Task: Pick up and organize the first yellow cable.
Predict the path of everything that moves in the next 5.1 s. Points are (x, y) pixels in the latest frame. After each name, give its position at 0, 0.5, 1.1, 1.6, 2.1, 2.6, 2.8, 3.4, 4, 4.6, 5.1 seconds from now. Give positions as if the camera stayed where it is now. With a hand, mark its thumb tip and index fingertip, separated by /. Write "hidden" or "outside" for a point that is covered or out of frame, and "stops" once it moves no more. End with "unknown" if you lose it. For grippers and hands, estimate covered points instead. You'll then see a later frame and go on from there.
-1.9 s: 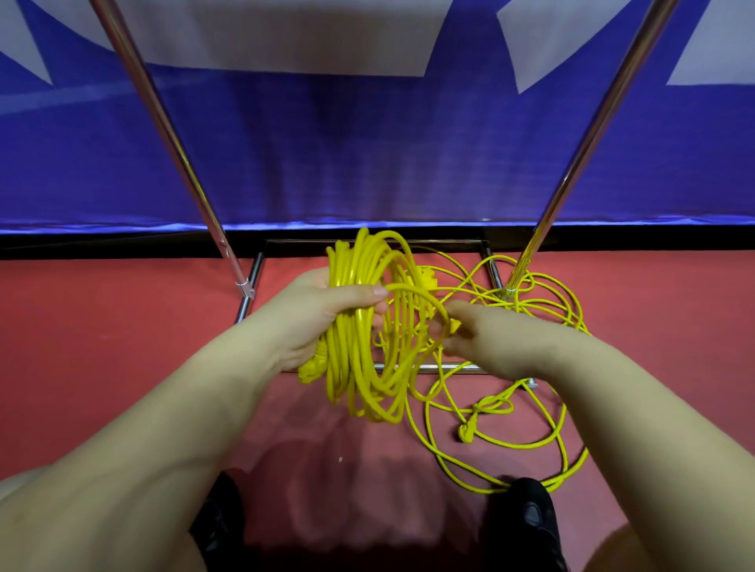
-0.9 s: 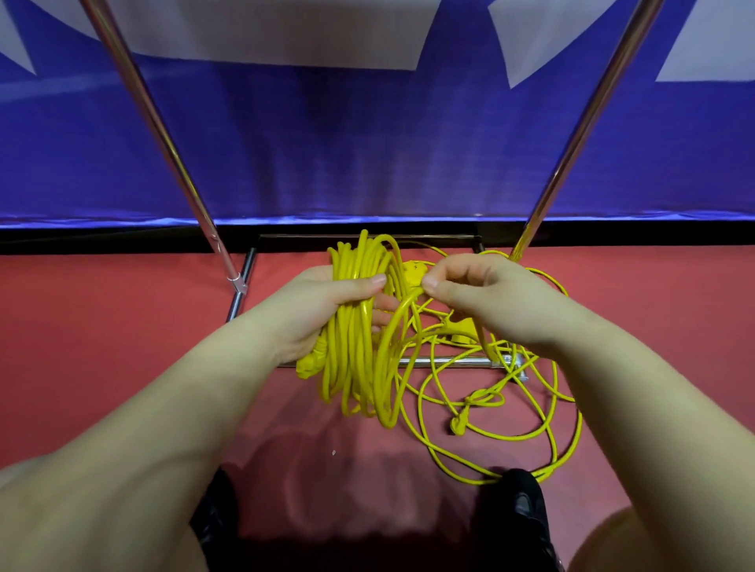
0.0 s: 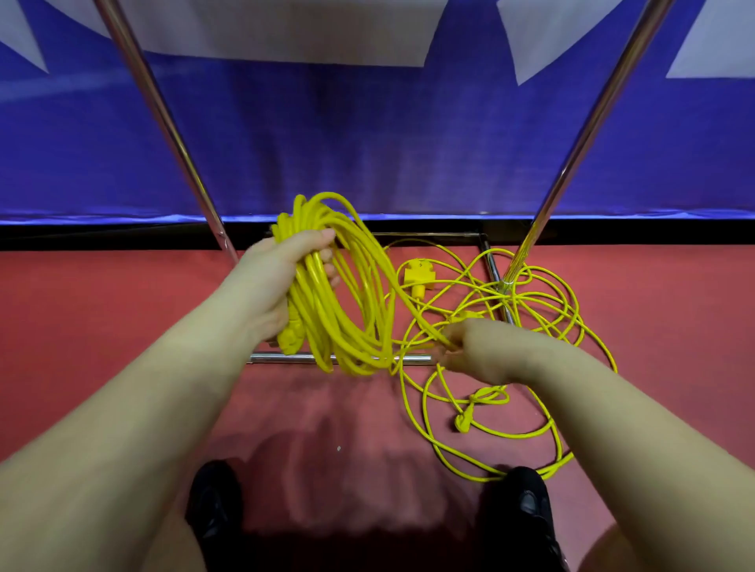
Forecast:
yellow extension cable: (330, 289) (355, 314) (353, 302) (327, 281) (308, 290) (356, 328) (348, 308) (300, 280) (315, 291) (365, 343) (361, 353)
left hand: (336, 232)/(334, 243) (392, 297)/(392, 289) (380, 271)/(385, 269) (331, 218)/(340, 220) (337, 251)/(344, 248) (386, 309)/(389, 304) (373, 287)/(366, 280) (329, 249)/(335, 245) (341, 249)/(349, 253) (405, 316)/(401, 315) (406, 326)/(393, 330)
right hand: (436, 355)/(448, 369) (453, 247)/(442, 244) (395, 297)/(397, 307) (425, 302)/(434, 287) (396, 332)/(407, 345) (388, 263)/(413, 287) (380, 306)/(399, 340) (432, 265)/(431, 267) (441, 240)/(443, 271) (403, 265)/(433, 256) (410, 263)/(441, 264)

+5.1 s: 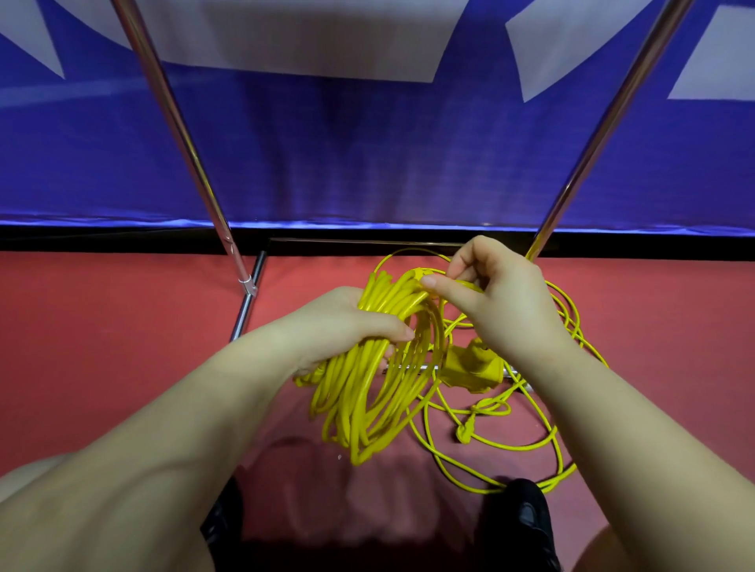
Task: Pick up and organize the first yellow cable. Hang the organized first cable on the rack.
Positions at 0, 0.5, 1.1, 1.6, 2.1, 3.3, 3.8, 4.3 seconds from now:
yellow extension cable: (372, 363) (368, 380) (297, 231) hidden hidden hidden hidden hidden
left hand: (415, 337)/(404, 341) (386, 342)/(380, 341) (318, 143)/(297, 133) unknown
right hand: (421, 276)/(451, 277) (413, 292)/(420, 253) (358, 141)/(348, 53) unknown

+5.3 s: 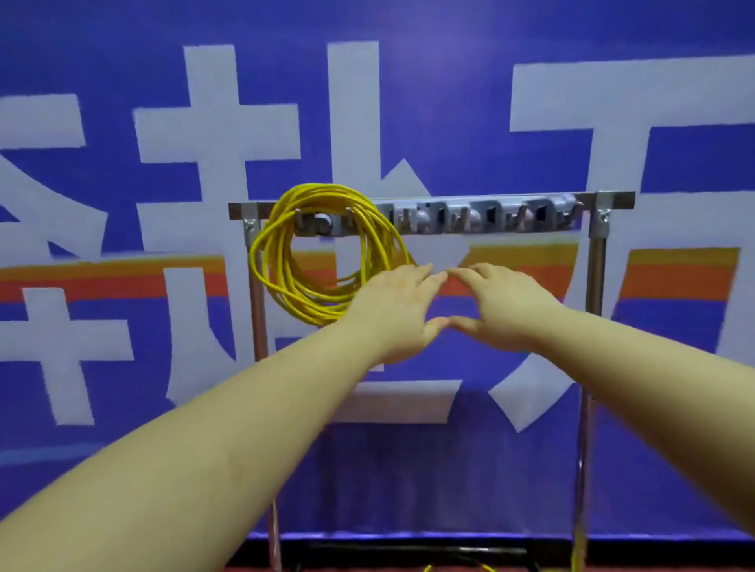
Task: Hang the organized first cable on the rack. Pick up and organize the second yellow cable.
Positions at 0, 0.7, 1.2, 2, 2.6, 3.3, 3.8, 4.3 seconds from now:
yellow extension cable: (462, 566) (462, 566) (462, 566) (462, 566) outside outside outside outside
left hand: (451, 311)/(447, 259) outside/(507, 542) outside outside outside outside outside outside
right hand: (441, 317)/(446, 264) outside/(549, 542) outside outside outside outside outside outside

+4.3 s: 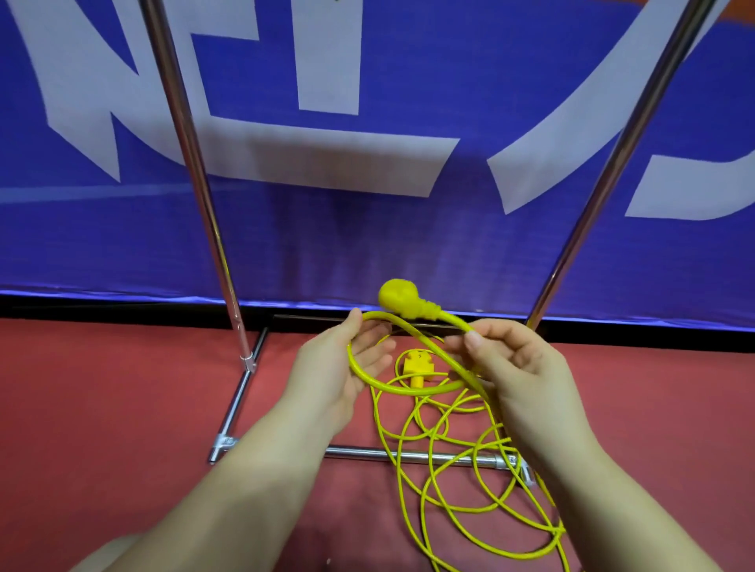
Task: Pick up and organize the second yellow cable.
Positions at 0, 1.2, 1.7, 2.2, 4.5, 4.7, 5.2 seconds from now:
yellow extension cable: (454, 430) (468, 445) (469, 463) (465, 464) (449, 471) (445, 474) (442, 441)
left hand: (364, 307)/(386, 317) (323, 314)/(325, 328) (389, 365)/(399, 372) (352, 313)/(365, 329) (368, 367)/(379, 386) (392, 394)/(394, 411) (338, 336)/(353, 354)
right hand: (464, 334)/(461, 332) (468, 347)/(485, 396) (421, 374)/(418, 375) (408, 401)/(425, 417) (425, 366)/(435, 384) (403, 397)/(430, 403) (454, 364)/(466, 396)

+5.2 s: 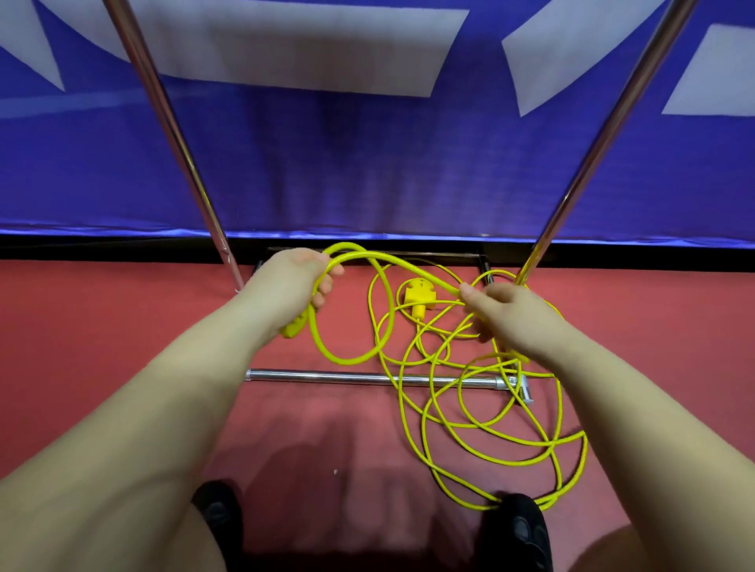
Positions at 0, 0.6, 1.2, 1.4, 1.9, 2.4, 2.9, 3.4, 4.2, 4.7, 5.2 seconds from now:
yellow extension cable: (442, 366) (445, 400) (440, 364) (442, 360) (462, 381) (461, 381) (455, 367) (450, 399) (449, 392) (446, 363) (442, 385)
left hand: (325, 257)/(343, 276) (389, 324)/(390, 342) (348, 258)/(362, 272) (317, 231)/(334, 238) (372, 262)/(387, 270) (399, 275)/(399, 296) (383, 313)/(392, 322) (419, 334)/(425, 352) (414, 319)/(422, 338) (386, 287)/(390, 305) (407, 304)/(415, 323)
right hand: (456, 284)/(468, 318) (415, 316)/(441, 314) (467, 355)/(484, 363) (470, 340)/(475, 340) (431, 325)/(444, 347) (425, 282)/(447, 298) (490, 249)/(494, 252) (422, 340)/(432, 330) (423, 336)/(435, 332) (471, 271)/(482, 284) (446, 290)/(463, 302)

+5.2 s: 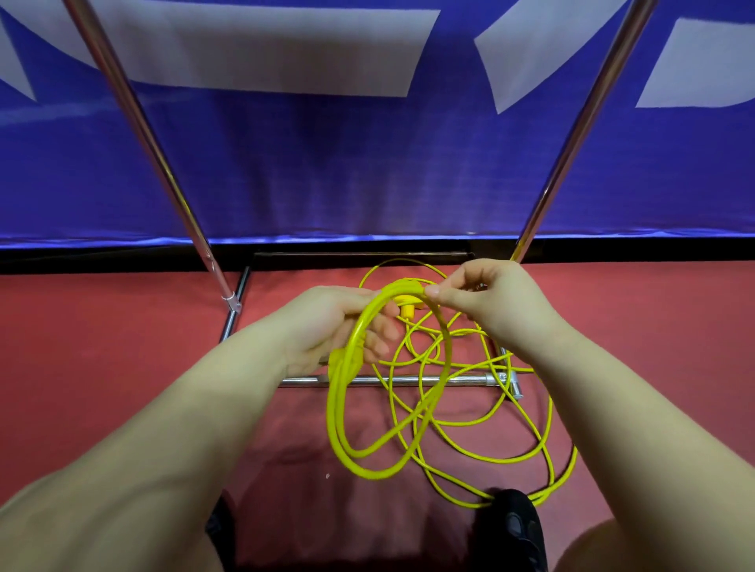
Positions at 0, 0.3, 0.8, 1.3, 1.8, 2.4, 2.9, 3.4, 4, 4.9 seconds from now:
yellow extension cable: (422, 383) (414, 381) (414, 385) (406, 336) (410, 361) (399, 346) (419, 377) (408, 348) (413, 379) (403, 354)
left hand: (385, 304)/(394, 322) (379, 311)/(389, 320) (396, 322)/(404, 335) (293, 221)/(306, 234) (375, 278)/(374, 291) (343, 274)/(350, 285) (399, 308)/(414, 319) (356, 265)/(365, 286) (399, 311)/(406, 325) (371, 272)/(378, 287)
right hand: (422, 288)/(440, 299) (410, 298)/(437, 298) (402, 309)/(454, 317) (455, 355)/(458, 348) (381, 303)/(408, 335) (446, 236)/(448, 237) (409, 303)/(416, 304) (444, 260)/(453, 285) (390, 310)/(414, 311) (425, 276)/(427, 283)

